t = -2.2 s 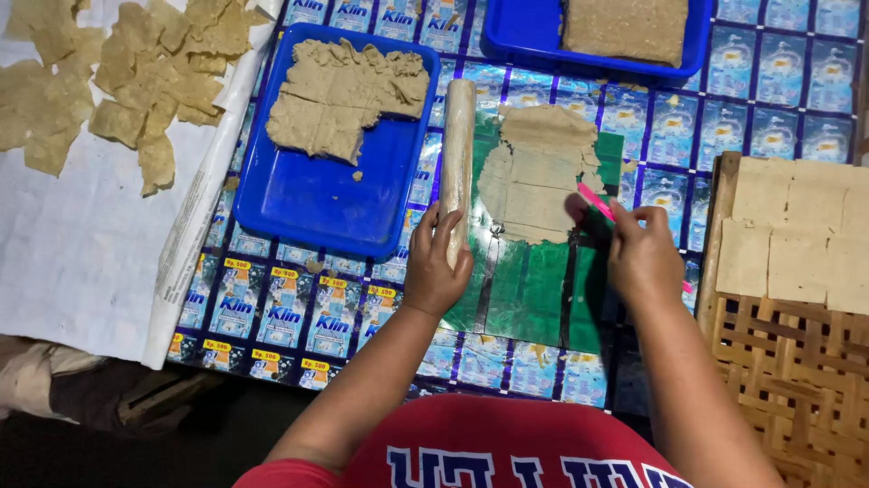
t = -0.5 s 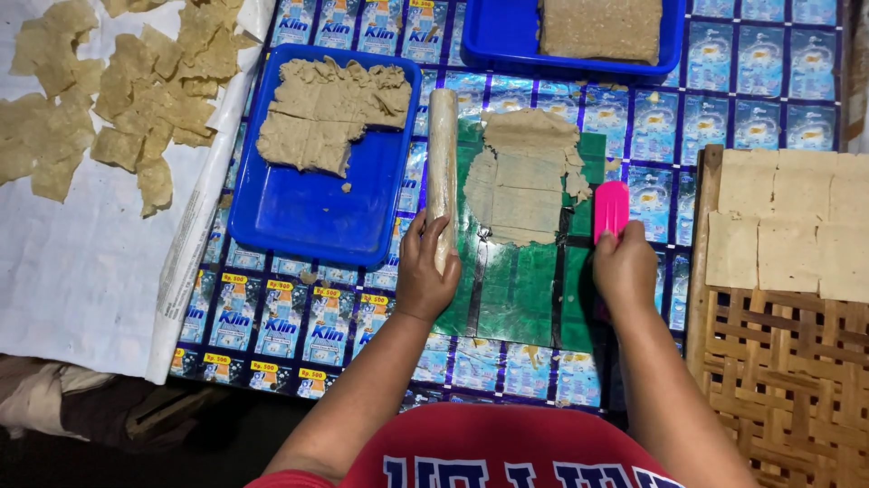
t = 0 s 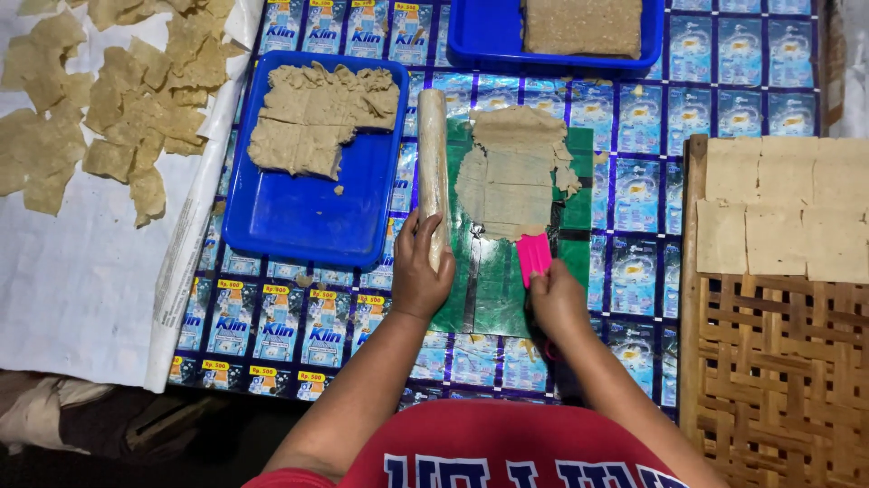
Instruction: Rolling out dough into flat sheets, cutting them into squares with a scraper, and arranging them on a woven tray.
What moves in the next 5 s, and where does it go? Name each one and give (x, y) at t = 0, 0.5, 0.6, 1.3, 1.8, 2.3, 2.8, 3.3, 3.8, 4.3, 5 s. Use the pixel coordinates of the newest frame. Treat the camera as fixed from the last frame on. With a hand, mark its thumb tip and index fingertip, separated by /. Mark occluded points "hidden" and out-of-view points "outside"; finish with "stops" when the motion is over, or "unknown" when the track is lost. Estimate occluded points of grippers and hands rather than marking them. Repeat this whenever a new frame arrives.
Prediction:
wooden rolling pin: (432, 180) (436, 183) (433, 182) (413, 186) stops
pink plastic scraper: (536, 267) (555, 274) (575, 268) (571, 210) (593, 215) stops
cut dough square: (516, 205) (516, 205) (516, 205) (529, 196) (463, 173) (505, 200) (521, 205) (519, 201) (554, 222) (603, 242) (651, 288)
left hand: (447, 251)/(440, 217) (451, 249)/(444, 217) (459, 248)/(444, 216) (517, 205)/(522, 189) (447, 176)/(444, 166) (496, 207)/(500, 184) (508, 202)/(509, 190) (513, 189)/(507, 187) (536, 213)/(538, 205) (584, 245)/(584, 230) (640, 301)/(657, 254)
right hand: (533, 279)/(542, 283) (566, 295)/(558, 274) (589, 288)/(580, 271) (582, 236)/(578, 233) (541, 251)/(532, 237) (523, 208)/(508, 193) (571, 240)/(578, 191) (549, 292)/(537, 271) (571, 239)/(578, 219) (620, 250)/(619, 241) (656, 291)/(652, 275)

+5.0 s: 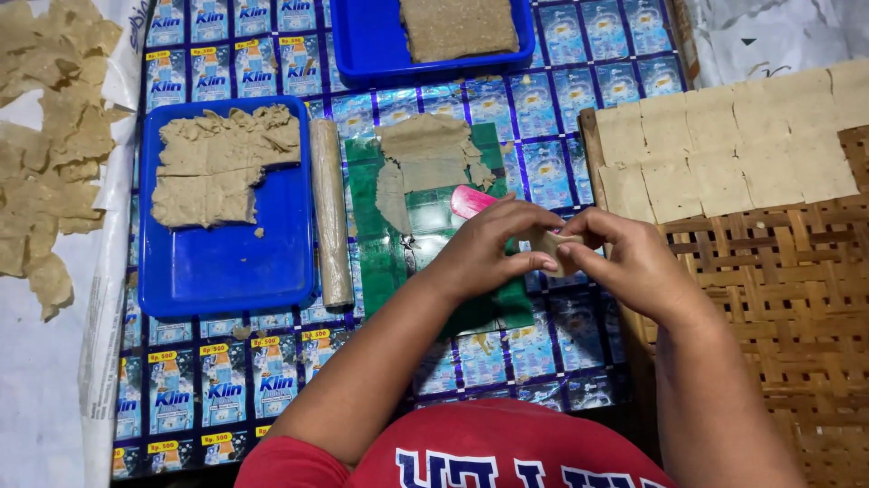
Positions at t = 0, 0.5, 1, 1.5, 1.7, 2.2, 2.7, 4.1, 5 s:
pink plastic scraper: (478, 205) (478, 205) (478, 205) (478, 205) (478, 205) (478, 205) (478, 205) (478, 205) (527, 222)
cut dough square: (554, 251) (568, 252) (566, 252) (611, 246) (657, 259) (822, 226) outside outside hidden
left hand: (555, 266)/(558, 221) (556, 249)/(557, 242) (562, 259)/(564, 250) (614, 260)/(617, 230) (656, 257)/(659, 221) (817, 207)/(818, 200) outside outside (454, 278)/(430, 244)
right hand: (569, 254)/(563, 241) (584, 257)/(570, 231) (566, 268)/(555, 246) (605, 270)/(603, 219) (651, 270)/(651, 249) (830, 247)/(832, 235) outside outside (554, 233)/(524, 226)

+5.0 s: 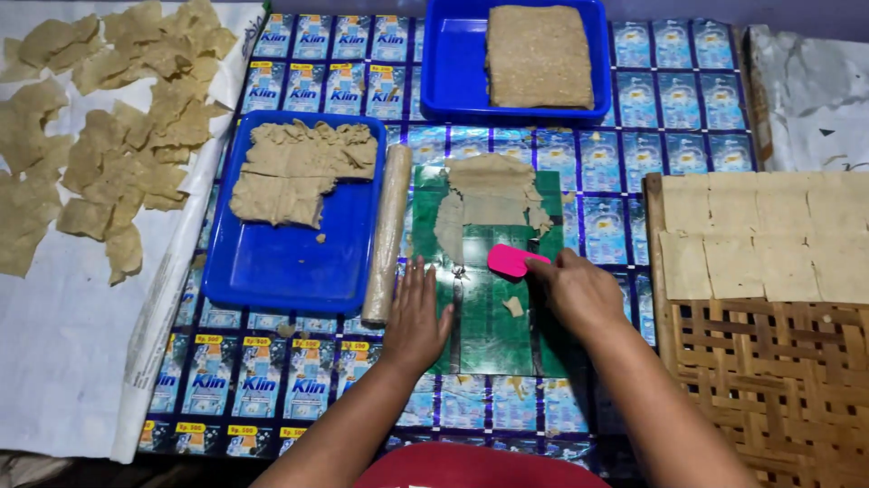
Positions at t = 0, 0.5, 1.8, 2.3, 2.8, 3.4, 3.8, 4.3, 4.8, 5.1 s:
wooden rolling pin: (387, 235) (387, 235) (375, 199) (398, 223) (472, 203) (484, 186) (474, 208) (479, 181) (477, 199) (478, 217)
pink plastic scraper: (523, 264) (488, 229) (523, 228) (504, 306) stops
rolled dough sheet: (490, 194) (483, 187) (473, 181) (461, 163) stops
left hand: (449, 306)/(433, 269) (441, 303)/(426, 266) (406, 208)/(398, 169) (393, 262)/(377, 224) (471, 221)/(470, 183) (451, 160)/(438, 164) (434, 184)/(427, 183) (437, 135)/(429, 108) (436, 176)/(437, 142) (446, 197)/(446, 165)
right hand: (555, 283)/(527, 271) (496, 249)/(490, 234) (548, 257)/(533, 233) (494, 239)/(491, 192) (526, 168)/(543, 185) (523, 157)/(542, 185) (517, 178)/(526, 194) (514, 135)/(532, 134) (508, 169)/(510, 144) (504, 240)/(500, 199)

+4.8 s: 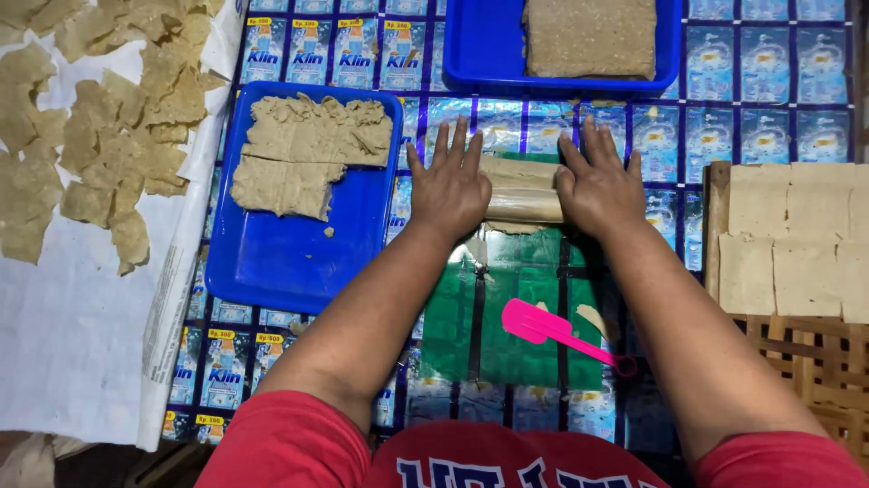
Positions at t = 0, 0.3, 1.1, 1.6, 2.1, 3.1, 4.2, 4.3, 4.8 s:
wooden rolling pin: (523, 203) (524, 225) (572, 273) (516, 205) (514, 229) (512, 211) (504, 225) (503, 233) (520, 210)
left hand: (478, 179)/(478, 137) (488, 204)/(489, 166) (588, 221)/(590, 186) (470, 181)/(461, 133) (466, 216)/(465, 183) (477, 179)/(464, 145) (462, 256)/(448, 215) (471, 257)/(463, 214) (484, 167)/(471, 127)
right hand: (561, 170)/(563, 137) (553, 252)/(550, 205) (591, 339)/(613, 303) (552, 168)/(563, 143) (554, 217)/(565, 180) (585, 127)/(597, 128) (586, 201)/(593, 190) (553, 211)/(562, 189) (562, 171)/(580, 137)

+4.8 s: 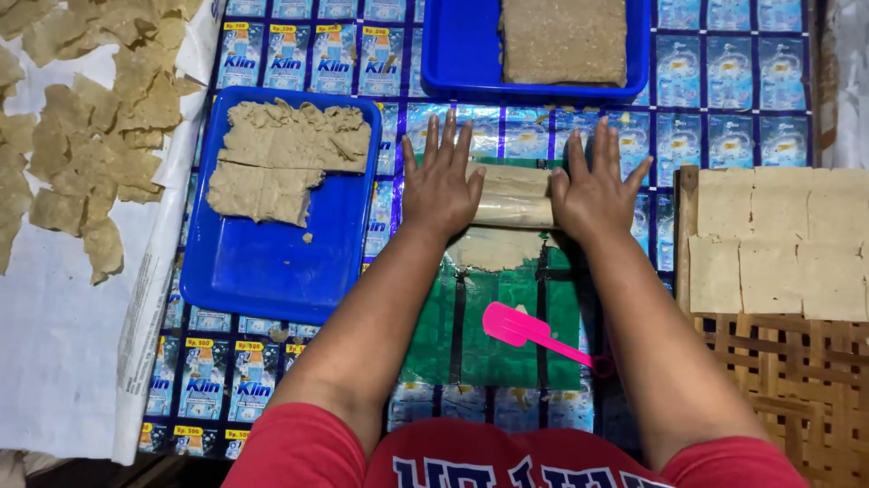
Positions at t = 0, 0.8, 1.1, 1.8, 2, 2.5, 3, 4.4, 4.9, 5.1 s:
wooden rolling pin: (516, 210) (515, 265) (514, 209) (510, 243) (509, 280) (511, 256) (505, 279) (507, 269) (502, 202) (503, 206)
left hand: (481, 168)/(467, 126) (471, 284)/(465, 240) (477, 175)/(466, 137) (469, 252)/(471, 217) (463, 286)/(472, 254) (472, 221)/(466, 191) (467, 269)/(466, 231) (465, 276)/(457, 233) (450, 153)/(434, 108) (450, 167)/(436, 114)
right hand: (557, 171)/(576, 137) (540, 286)/(577, 241) (553, 173)/(578, 138) (548, 267)/(552, 218) (544, 303)/(545, 263) (550, 224)/(559, 195) (541, 268)/(565, 227) (538, 278)/(565, 237) (541, 151)/(567, 105) (538, 155)/(566, 111)

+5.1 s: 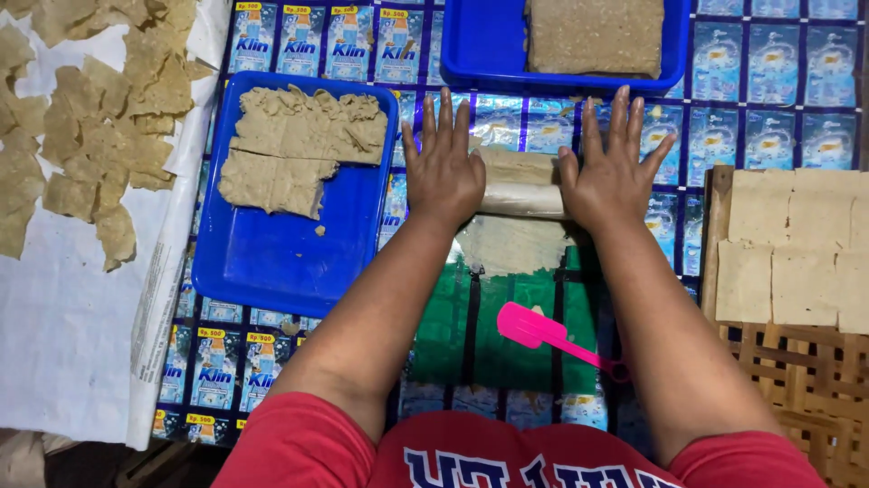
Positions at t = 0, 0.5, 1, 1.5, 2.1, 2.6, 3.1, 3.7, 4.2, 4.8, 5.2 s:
wooden rolling pin: (524, 199) (530, 255) (526, 216) (527, 200) (512, 201) (449, 184) (453, 181) (455, 179) (451, 181) stops
pink plastic scraper: (551, 335) (551, 335) (551, 335) (551, 335) (551, 326) (575, 309) (577, 282) (577, 239) (558, 226) (497, 278) (491, 249)
left hand: (471, 157)/(458, 103) (472, 278)/(471, 237) (490, 201)/(476, 164) (491, 168)/(470, 124) (472, 256)/(451, 222) (453, 257)/(455, 230) (458, 259)/(461, 233) (458, 257)/(461, 231) (457, 260)/(459, 235) stops
right hand: (563, 147)/(594, 102) (556, 280)/(586, 236) (556, 197)/(589, 155) (557, 154)/(580, 114) (550, 325)/(575, 296) (569, 317)/(582, 313) (572, 287)/(583, 288) (573, 247)/(582, 248) (559, 233)/(570, 234) (505, 289)/(514, 282) (502, 261)/(511, 258)

